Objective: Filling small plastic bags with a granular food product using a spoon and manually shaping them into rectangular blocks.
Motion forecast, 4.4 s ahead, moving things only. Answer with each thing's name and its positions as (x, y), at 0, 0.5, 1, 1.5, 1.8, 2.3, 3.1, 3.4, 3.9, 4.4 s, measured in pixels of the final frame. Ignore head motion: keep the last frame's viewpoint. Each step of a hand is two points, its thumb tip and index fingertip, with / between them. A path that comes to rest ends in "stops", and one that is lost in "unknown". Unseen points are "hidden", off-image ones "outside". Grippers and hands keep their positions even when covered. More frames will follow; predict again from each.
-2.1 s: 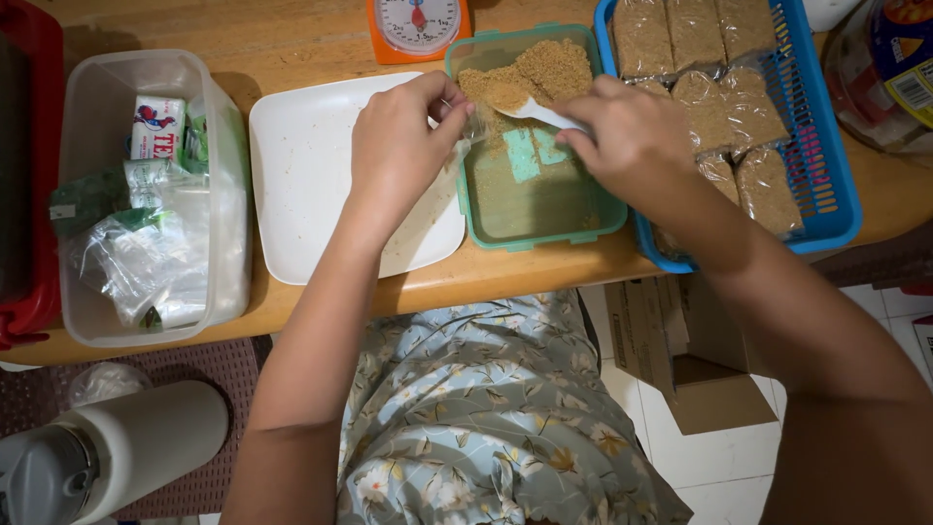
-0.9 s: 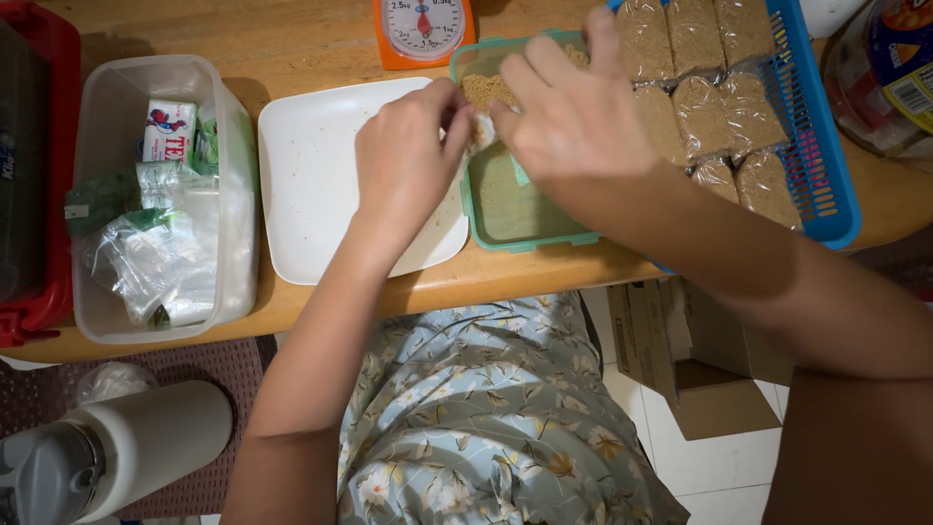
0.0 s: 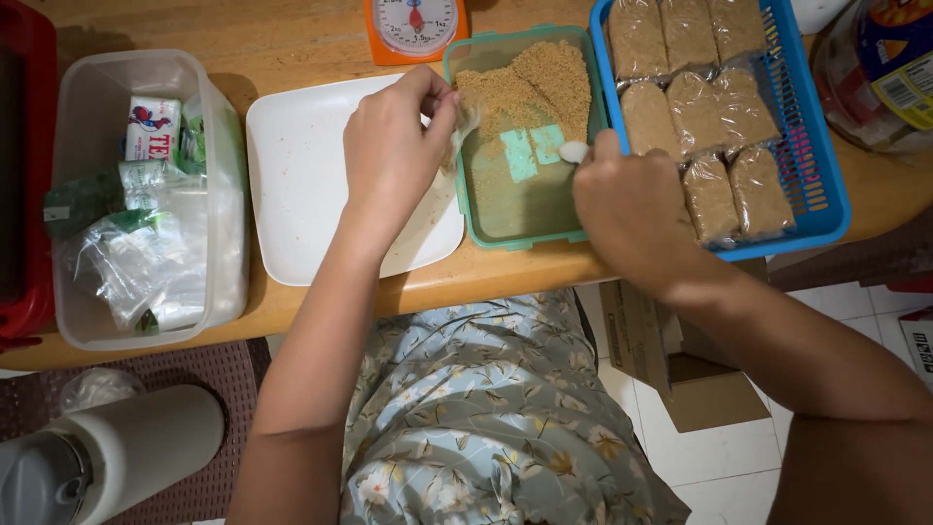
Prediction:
white plastic spoon: (577, 152) (537, 99) (515, 92) (540, 108) (551, 109) (526, 127) (491, 102) (552, 135) (494, 121) (504, 99)
left hand: (449, 97)/(445, 111) (451, 97)/(446, 109) (450, 96)/(442, 112) (453, 96)/(450, 111) (465, 98)/(463, 112) (471, 101)/(469, 116) (445, 95)/(438, 112) stops
right hand: (609, 174)/(610, 191) (568, 107)/(558, 93) (557, 103)/(553, 104) (564, 123)/(571, 112) (585, 132)/(591, 117) (561, 138)/(573, 129) (524, 70)/(538, 92) (573, 141)/(585, 136) (506, 136)/(508, 136) (519, 118)/(530, 113)

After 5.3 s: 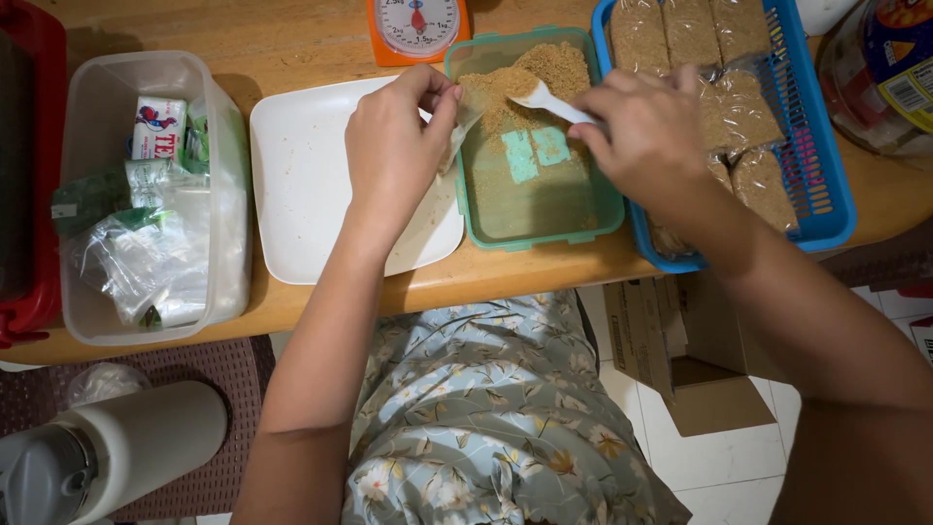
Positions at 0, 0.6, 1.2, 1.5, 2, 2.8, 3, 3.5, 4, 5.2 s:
white plastic spoon: (550, 102) (534, 122) (482, 122) (493, 90) (569, 142) (513, 97) (520, 94) (553, 96) (548, 103) (550, 131)
small clear plastic bag: (458, 137) (469, 138) (475, 135) (460, 129) (458, 124) (456, 128) (458, 127) (466, 128) (457, 136) (481, 137)
left hand: (451, 91)/(449, 107) (465, 96)/(461, 108) (465, 101)/(459, 110) (444, 93)/(438, 107) (444, 89)/(436, 106) (448, 92)/(438, 106) (451, 93)/(444, 106) (459, 89)/(454, 101) (456, 78)/(443, 103) (477, 99)/(481, 116)
right hand: (568, 126)/(574, 109) (565, 145)/(568, 131) (501, 88)/(513, 103) (535, 84)/(541, 78) (623, 156)/(612, 177) (543, 108)/(538, 102) (538, 111)/(538, 104) (579, 122)/(574, 94) (579, 134)/(574, 101) (584, 151)/(574, 128)

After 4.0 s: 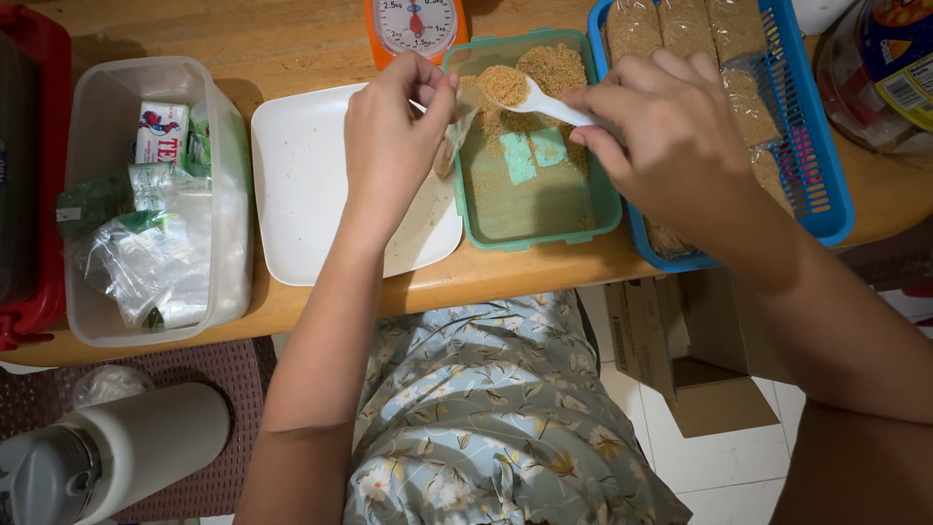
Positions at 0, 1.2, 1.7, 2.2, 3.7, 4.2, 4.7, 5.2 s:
white plastic spoon: (544, 104) (545, 131) (498, 132) (549, 85) (520, 99) (563, 107) (537, 130) (483, 112)
small clear plastic bag: (453, 137) (478, 138) (486, 142) (468, 129) (463, 129) (473, 137) (478, 140) (472, 131)
left hand: (451, 79)/(439, 104) (473, 100)/(478, 117) (480, 105)/(477, 120) (453, 90)/(446, 113) (455, 89)/(448, 100) (473, 92)/(469, 112) (477, 95)/(477, 110) (464, 94)/(458, 106)
right hand: (575, 133)/(569, 101) (579, 151)/(569, 128) (515, 116)/(520, 117) (590, 82)/(579, 71) (531, 118)/(539, 109) (585, 138)/(588, 108) (568, 152)/(567, 129) (505, 83)/(522, 114)

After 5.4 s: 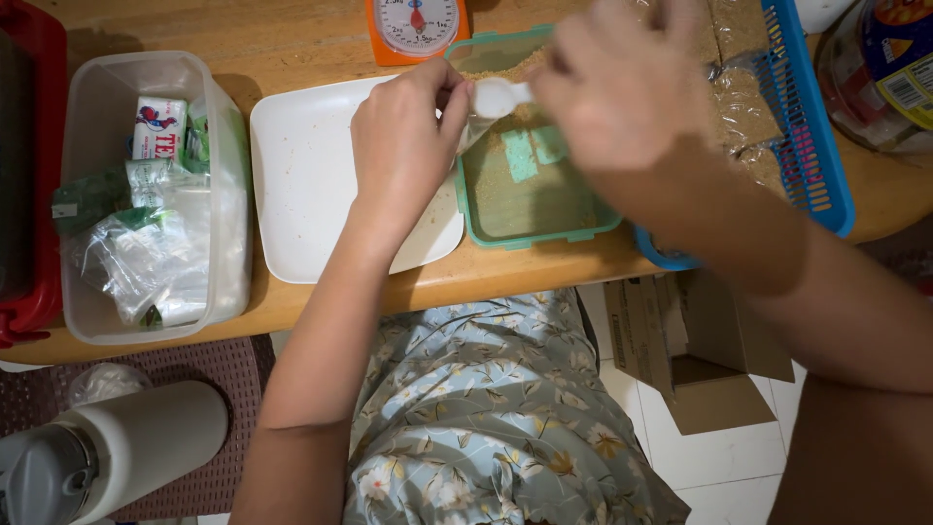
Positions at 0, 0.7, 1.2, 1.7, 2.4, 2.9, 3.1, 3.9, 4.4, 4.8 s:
white plastic spoon: (512, 95) (532, 80) (497, 106) (518, 99) (565, 105) (535, 123) (517, 120) (505, 161) (481, 98) (526, 91)
left hand: (464, 86)/(457, 101) (451, 77)/(445, 99) (450, 79)/(443, 99) (458, 80)/(449, 100) (474, 88)/(474, 102) (481, 95)/(479, 106) (484, 97)/(477, 110) (440, 75)/(435, 96) stops
right hand: (550, 82)/(551, 81) (570, 92)/(556, 81) (512, 122)/(511, 111) (533, 123)/(534, 111) (596, 131)/(592, 115) (564, 141)/(566, 127) (547, 122)/(539, 113) (533, 161)/(532, 159) (525, 126)/(518, 120) (565, 135)/(562, 111)

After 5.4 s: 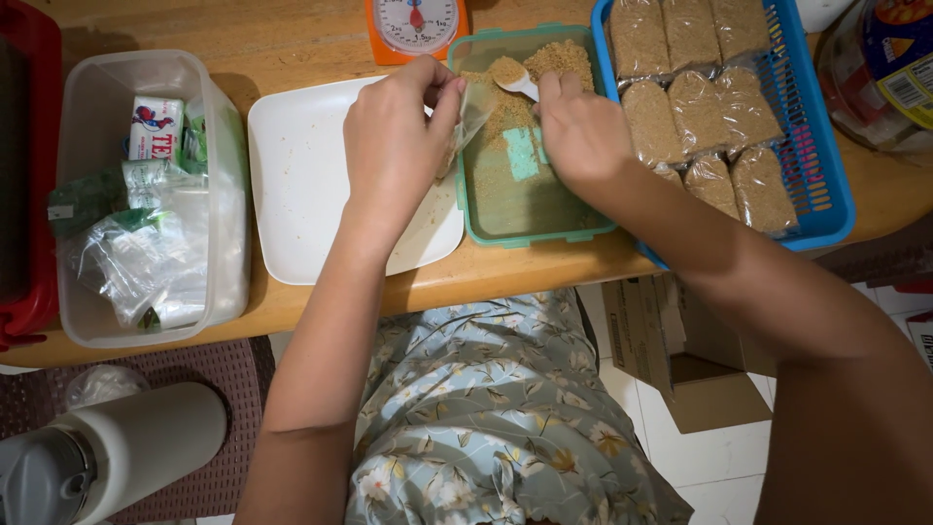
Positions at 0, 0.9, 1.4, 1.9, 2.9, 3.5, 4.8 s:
white plastic spoon: (525, 86) (543, 121) (495, 123) (569, 75) (535, 89) (516, 85) (555, 108)
left hand: (455, 83)/(448, 102) (471, 90)/(469, 105) (468, 94)/(465, 106) (441, 81)/(435, 100) (443, 81)/(437, 103) (442, 82)/(435, 103) (460, 86)/(459, 100)
right hand: (543, 97)/(551, 100) (579, 149)/(585, 134) (523, 115)/(529, 121) (594, 87)/(623, 86) (572, 114)/(566, 105) (566, 100)/(557, 98) (599, 134)/(592, 114)

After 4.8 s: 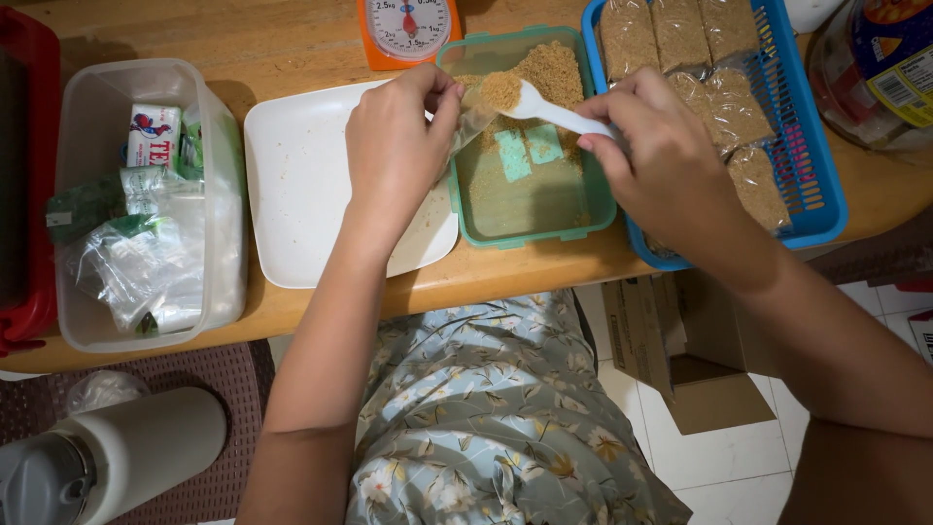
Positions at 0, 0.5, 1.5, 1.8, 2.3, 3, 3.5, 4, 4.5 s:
white plastic spoon: (545, 111) (520, 126) (549, 156) (539, 166) (597, 102) (580, 140) (549, 109) (528, 95) (538, 119)
small clear plastic bag: (466, 128) (474, 139) (454, 131) (451, 131) (452, 130) (451, 131) (448, 132) (453, 130) (460, 136)
left hand: (452, 91)/(451, 104) (468, 99)/(463, 113) (435, 83)/(432, 105) (431, 85)/(427, 106) (432, 85)/(429, 106) (434, 88)/(431, 108) (432, 89)/(429, 108) (438, 90)/(430, 111) (452, 99)/(443, 118)
right hand: (589, 136)/(582, 115) (561, 139)/(563, 127) (616, 154)/(602, 155) (576, 175)/(574, 144) (642, 101)/(651, 116) (627, 119)/(633, 138) (584, 139)/(585, 132) (565, 113)/(563, 120) (566, 147)/(565, 126)

